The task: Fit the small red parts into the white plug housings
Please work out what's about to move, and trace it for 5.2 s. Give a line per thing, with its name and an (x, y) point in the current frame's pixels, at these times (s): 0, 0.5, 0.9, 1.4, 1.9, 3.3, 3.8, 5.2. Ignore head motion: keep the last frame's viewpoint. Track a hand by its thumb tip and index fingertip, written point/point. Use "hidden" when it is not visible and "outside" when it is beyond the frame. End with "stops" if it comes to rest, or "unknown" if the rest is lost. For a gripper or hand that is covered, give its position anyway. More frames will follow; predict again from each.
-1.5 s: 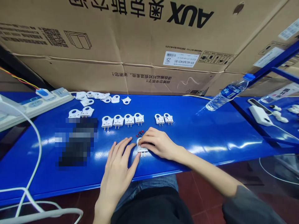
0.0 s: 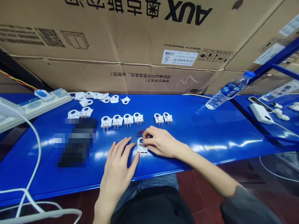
white plug housing: (142, 146) (141, 144) (141, 144) (141, 144) (141, 144) (148, 120) stops
white plug housing: (138, 118) (138, 118) (138, 118) (138, 118) (138, 118) (138, 118) (138, 118) (134, 144)
right hand: (145, 144)/(144, 147) (146, 143)/(143, 143) (143, 149)/(142, 142) (143, 152)/(138, 135) (143, 152)/(138, 136) (149, 124)/(148, 115) (150, 122)/(147, 114) (144, 131)/(139, 127)

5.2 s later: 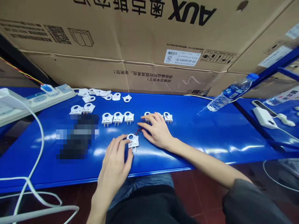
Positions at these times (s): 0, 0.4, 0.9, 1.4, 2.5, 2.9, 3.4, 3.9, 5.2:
white plug housing: (133, 141) (134, 141) (136, 141) (138, 141) (139, 141) (139, 141) (139, 140) (140, 141) (139, 118)
left hand: (131, 149)/(131, 142) (132, 147)/(132, 135) (137, 146)/(133, 132) (137, 147)/(133, 131) (137, 147)/(133, 130) (137, 147)/(134, 130) (137, 147)/(135, 131) (137, 147)/(136, 133) (135, 148)/(136, 134)
right hand: (143, 129)/(138, 125) (144, 127)/(141, 127) (137, 138)/(135, 137) (137, 139)/(133, 136) (137, 138)/(135, 138) (136, 139)/(136, 140) (137, 140)/(135, 140) (141, 135)/(136, 135) (142, 120)/(141, 119)

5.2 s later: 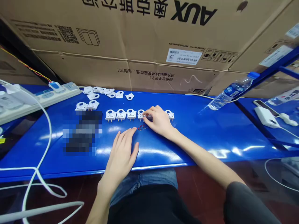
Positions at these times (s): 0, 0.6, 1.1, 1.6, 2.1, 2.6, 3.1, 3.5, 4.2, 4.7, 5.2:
white plug housing: (131, 114) (132, 115) (136, 135) (137, 135) (141, 137) (141, 138) (142, 138) (141, 137) (141, 137) (141, 137) (134, 124)
left hand: (138, 142)/(138, 129) (134, 140)/(129, 124) (131, 139)/(133, 133) (133, 140)/(134, 135) (140, 142)/(138, 138) (140, 143)/(137, 135) (136, 141)/(136, 140) (135, 142)/(136, 141) (136, 142)/(135, 142) (133, 141)/(133, 141) (127, 139)/(127, 136)
right hand: (144, 117)/(143, 116) (135, 119)/(135, 117) (143, 128)/(140, 127) (146, 125)/(143, 126) (141, 129)/(139, 129) (141, 136)/(140, 134) (139, 138)/(140, 136) (141, 134)/(140, 136) (142, 134)/(140, 135) (149, 142)/(148, 140) (141, 128)/(139, 126)

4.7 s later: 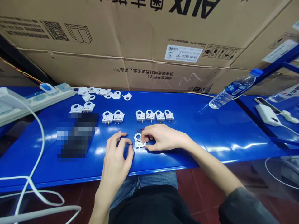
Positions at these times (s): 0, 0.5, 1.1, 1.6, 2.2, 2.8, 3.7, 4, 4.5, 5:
white plug housing: (140, 141) (132, 128) (129, 116) stops
white plug housing: (119, 116) (119, 116) (119, 116) (119, 116) (117, 123) (126, 127) (138, 135) (139, 134) (139, 132) (119, 124)
left hand: (131, 145)/(131, 145) (125, 144)/(125, 140) (127, 144)/(127, 140) (122, 133)/(121, 123) (121, 134)/(118, 121) (126, 136)/(128, 130) (138, 140)/(135, 131) (138, 140)/(136, 132) (137, 140)/(139, 134) (119, 130)/(117, 126)
right hand: (148, 146)/(146, 144) (139, 131)/(137, 130) (133, 120)/(133, 119) (143, 130)/(140, 129) (144, 131)/(143, 130) (145, 125)/(140, 124) (138, 133)/(138, 131) (139, 132)/(138, 130) (147, 124)/(141, 123) (142, 131)/(138, 129)

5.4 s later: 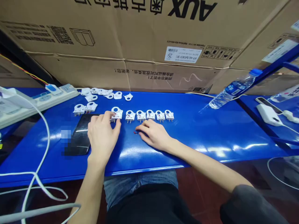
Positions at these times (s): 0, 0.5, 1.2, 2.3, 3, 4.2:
white plug housing: (109, 116) (109, 116) (109, 122) (139, 136) (139, 136) (121, 132)
left hand: (119, 119)/(116, 117) (122, 119)/(119, 118) (113, 126)/(112, 121) (136, 139)/(137, 134) (136, 139)/(135, 133) (126, 135)/(125, 139)
right hand: (140, 132)/(136, 130) (137, 135)/(137, 133) (141, 134)/(141, 136) (138, 131)/(138, 130) (138, 132)/(137, 133) (143, 129)/(138, 129)

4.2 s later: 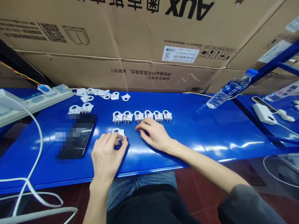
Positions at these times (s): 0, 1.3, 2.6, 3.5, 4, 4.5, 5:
white plug housing: (119, 134) (108, 126) (105, 118) stops
left hand: (124, 137)/(122, 141) (114, 135)/(108, 129) (116, 133)/(108, 121) (118, 134)/(112, 127) (138, 147)/(136, 132) (138, 147)/(136, 131) (106, 142)/(111, 126)
right hand: (141, 130)/(136, 130) (139, 133)/(135, 133) (138, 135)/(135, 134) (138, 143)/(134, 136) (145, 147)/(149, 129) (144, 146)/(148, 128) (182, 142)/(169, 125)

